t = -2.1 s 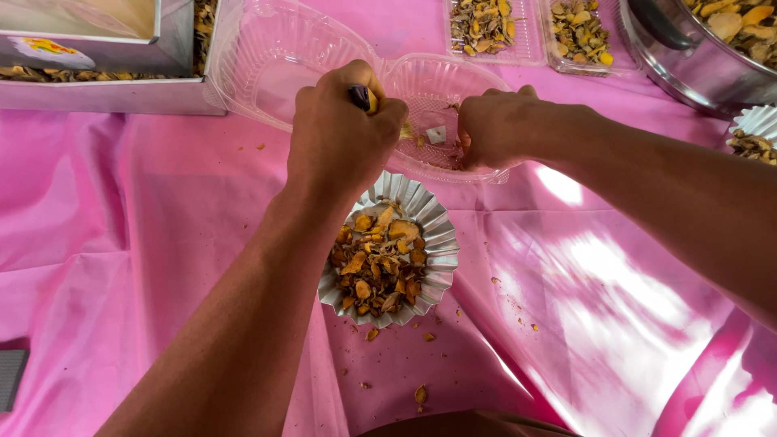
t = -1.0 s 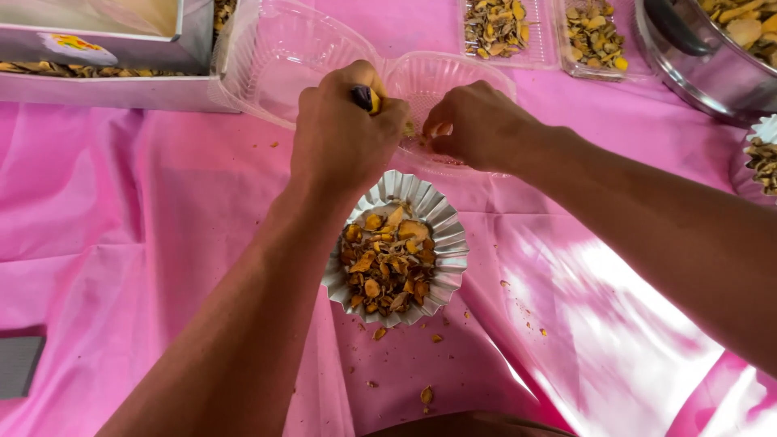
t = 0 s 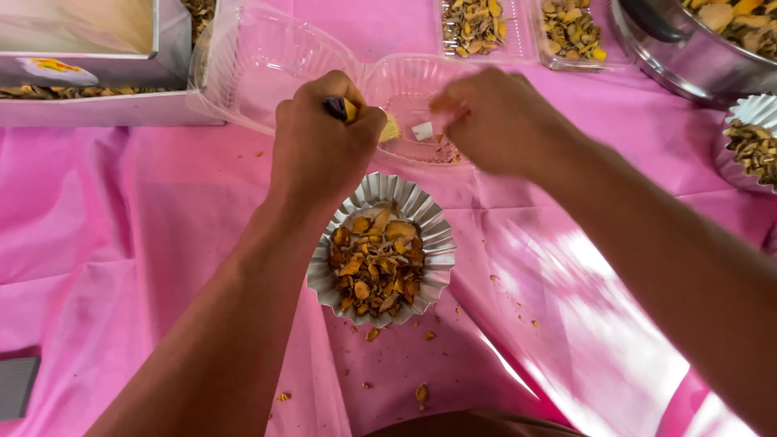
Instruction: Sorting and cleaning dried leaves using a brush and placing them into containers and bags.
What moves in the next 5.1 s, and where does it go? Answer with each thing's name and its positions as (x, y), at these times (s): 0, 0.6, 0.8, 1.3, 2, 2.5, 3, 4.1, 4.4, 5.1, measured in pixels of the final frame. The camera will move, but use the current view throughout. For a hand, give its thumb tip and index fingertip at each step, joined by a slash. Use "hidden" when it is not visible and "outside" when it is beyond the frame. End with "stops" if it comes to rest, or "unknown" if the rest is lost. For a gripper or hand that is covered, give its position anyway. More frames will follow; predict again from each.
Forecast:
yellow-handled paintbrush: (352, 113) (363, 115) (362, 115) (361, 116) (367, 117) (315, 116) (242, 255) (244, 307) (243, 313) (244, 343)
clear plastic clamshell container: (367, 90) (376, 92) (376, 90) (376, 94) (385, 97) (375, 104) stops
left hand: (368, 120)/(361, 133) (376, 125)/(361, 138) (374, 124)/(359, 135) (374, 126)/(364, 137) (380, 126)/(368, 138) (320, 116)/(329, 127) (262, 271)/(252, 227) (263, 384)/(238, 295) (270, 393)/(244, 300) (246, 351)/(226, 298)
right hand: (453, 124)/(429, 110) (458, 165)/(428, 157) (451, 175)/(425, 177) (431, 186)/(407, 181) (433, 194)/(431, 199) (393, 259)/(371, 263) (464, 260)/(468, 228) (426, 419)/(403, 392) (419, 423)/(424, 420) (452, 283)/(468, 268)

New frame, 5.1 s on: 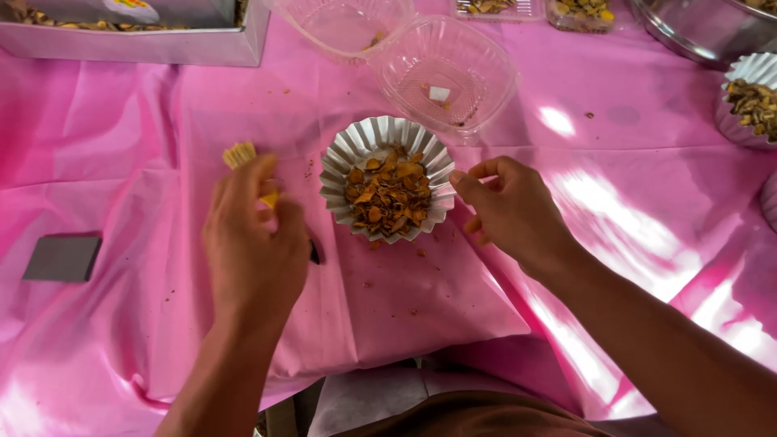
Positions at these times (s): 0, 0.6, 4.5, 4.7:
fluted metal tin: (387, 180) (368, 161) (322, 127) (322, 127)
bunch of dried leaves: (387, 194) (363, 162) (303, 103) (303, 103)
left hand: (282, 201)/(270, 160) (304, 175)/(304, 160) unknown
right hand: (454, 179)/(471, 180) (465, 176)/(467, 174) outside (198, 112)/(239, 48)

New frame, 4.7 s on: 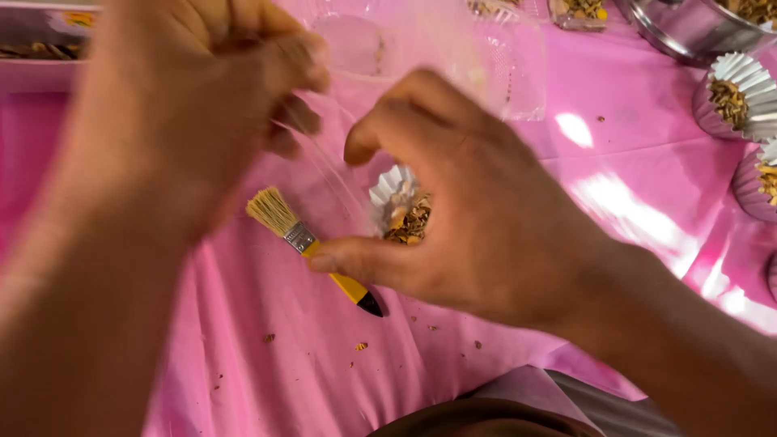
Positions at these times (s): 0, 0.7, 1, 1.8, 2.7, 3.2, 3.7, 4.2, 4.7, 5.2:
clear plastic bag: (376, 97) (433, 183) (431, 172) (414, 146) (440, 154) (447, 174) (500, 150) (476, 135) (520, 83) (504, 98)
left hand: (305, 49)/(306, 56) (429, 159)/(424, 187) (430, 174)/(409, 198) (382, 127)/(357, 144) (398, 132)/(422, 135) (398, 151)/(452, 167) (396, 174)/(463, 198) (370, 131)/(470, 129) (457, 66)/(428, 150) (366, 123)/(244, 179)
right hand: (320, 260)/(356, 168) (437, 160)/(438, 157) (426, 156)/(428, 169) (433, 137)/(471, 165) (469, 140)/(451, 131) (483, 139)/(467, 169) (485, 177)/(525, 159) (436, 273)/outside (621, 55)/outside (595, 96)/(619, 133)

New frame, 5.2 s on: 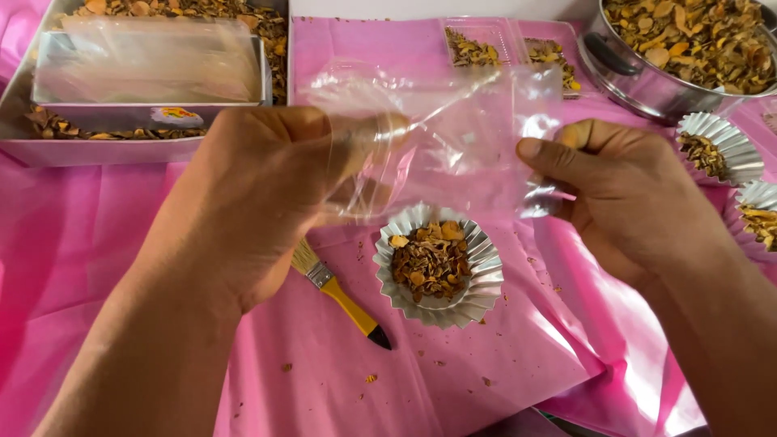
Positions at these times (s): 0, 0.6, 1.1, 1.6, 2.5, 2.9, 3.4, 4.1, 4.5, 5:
clear plastic bag: (449, 143) (455, 163) (461, 146) (505, 172) (520, 236) (499, 234) (478, 241) (472, 242) (472, 239) (513, 234)
bunch of dried leaves: (430, 260) (430, 260) (430, 260) (430, 260) (430, 260) (457, 253) (441, 220) (451, 237) (462, 237) (499, 243)
left hand: (357, 160)/(283, 188) (411, 174)/(382, 204) (430, 142)/(342, 189) (494, 162)/(474, 176) (432, 275)/(441, 252) (423, 265)/(423, 270) (437, 241)/(438, 248) (452, 222)/(446, 230) (455, 208)/(451, 218) (498, 184)/(499, 201)
right hand: (529, 142)/(547, 166) (536, 157)/(530, 171) (558, 124)/(545, 134) (493, 238)/(524, 79) (489, 266)/(506, 181) (490, 276)/(500, 184) (466, 278)/(467, 191) (450, 280)/(457, 198) (447, 272)/(463, 190) (470, 252)/(513, 165)

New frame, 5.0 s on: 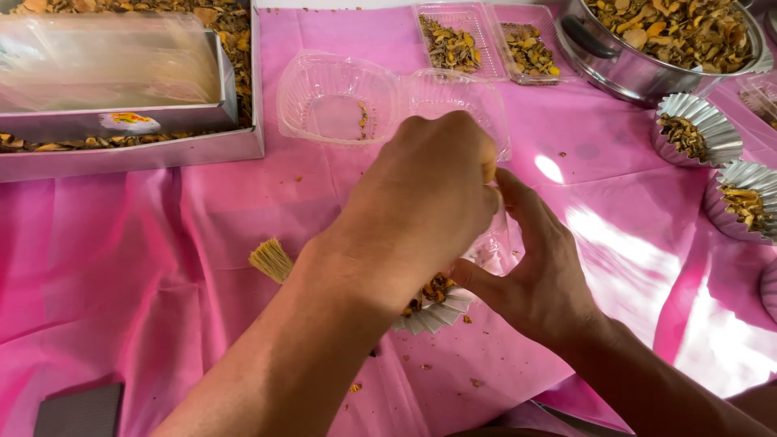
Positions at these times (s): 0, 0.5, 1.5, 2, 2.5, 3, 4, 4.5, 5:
clear plastic bag: (492, 243) (517, 234) (480, 247) (461, 251) (458, 263) (466, 262) (510, 236) (501, 232) (500, 234)
bunch of dried leaves: (478, 253) (521, 258) hidden hidden hidden (473, 278) hidden hidden hidden
left hand: (471, 193)/(472, 212) (424, 177)/(447, 181) (412, 273)/(412, 268) (393, 259)/(393, 254) (420, 254)/(399, 265) (430, 246)/(432, 257) (423, 256)/(414, 222) (428, 290)/(435, 270) (429, 290)/(440, 279)
right hand: (448, 263)/(489, 169) (487, 261)/(542, 174) (462, 291)/(478, 201) (451, 297)/(452, 207) (437, 308)/(438, 214) (435, 299)/(447, 209) (479, 260)/(535, 178) (475, 263)/(520, 181) (478, 265)/(518, 184)

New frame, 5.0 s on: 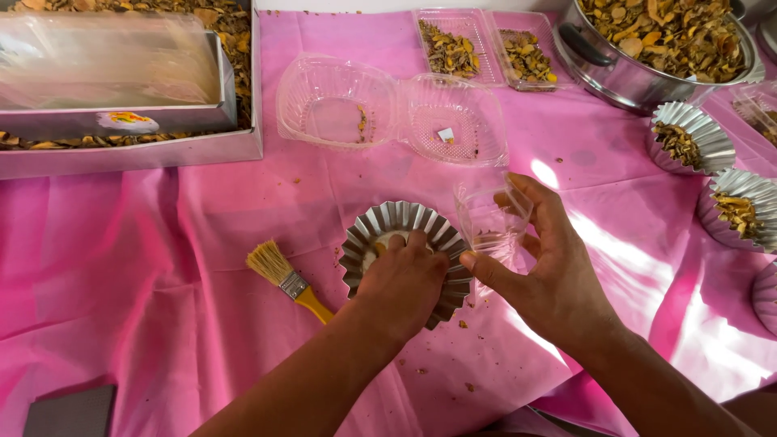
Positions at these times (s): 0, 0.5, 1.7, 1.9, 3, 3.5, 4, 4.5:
clear plastic bag: (492, 228) (488, 233) (461, 244) (478, 234) (484, 228) (484, 228) (474, 240) (474, 239)
bunch of dried leaves: hidden (512, 245) (465, 253) (475, 239) (481, 237) (486, 236) (480, 247) (468, 241)
left hand: (422, 286)/(433, 276) (413, 219)/(430, 218) (424, 187)/(445, 194) (388, 197)/(395, 206) (405, 308)/(426, 300) (408, 232)/(421, 235) (424, 205)/(453, 210) (426, 188)/(439, 199)
right hand: (469, 259)/(510, 180) (462, 264)/(492, 185) (427, 270)/(460, 180) (442, 254)/(494, 171) (459, 249)/(505, 171) (458, 252)/(499, 168) (440, 272)/(465, 180) (449, 268)/(490, 182)

